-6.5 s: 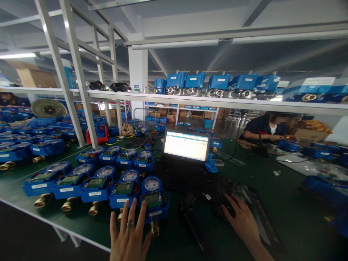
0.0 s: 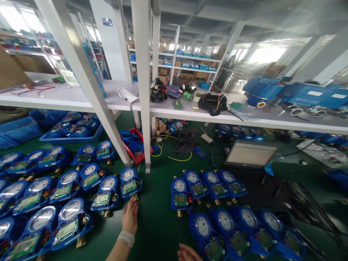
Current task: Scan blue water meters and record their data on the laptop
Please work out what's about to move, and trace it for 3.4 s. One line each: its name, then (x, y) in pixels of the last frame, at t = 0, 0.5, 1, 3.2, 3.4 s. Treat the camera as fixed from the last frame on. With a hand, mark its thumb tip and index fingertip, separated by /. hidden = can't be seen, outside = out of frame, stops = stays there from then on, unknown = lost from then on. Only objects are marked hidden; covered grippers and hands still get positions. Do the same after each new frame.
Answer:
blue water meter: (180, 195) (180, 195) (158, 226) (122, 235) (122, 235)
left hand: (134, 199)/(135, 197) (175, 189)/(176, 192) (153, 219)/(154, 221) (193, 190)/(193, 191) (190, 193)/(189, 192)

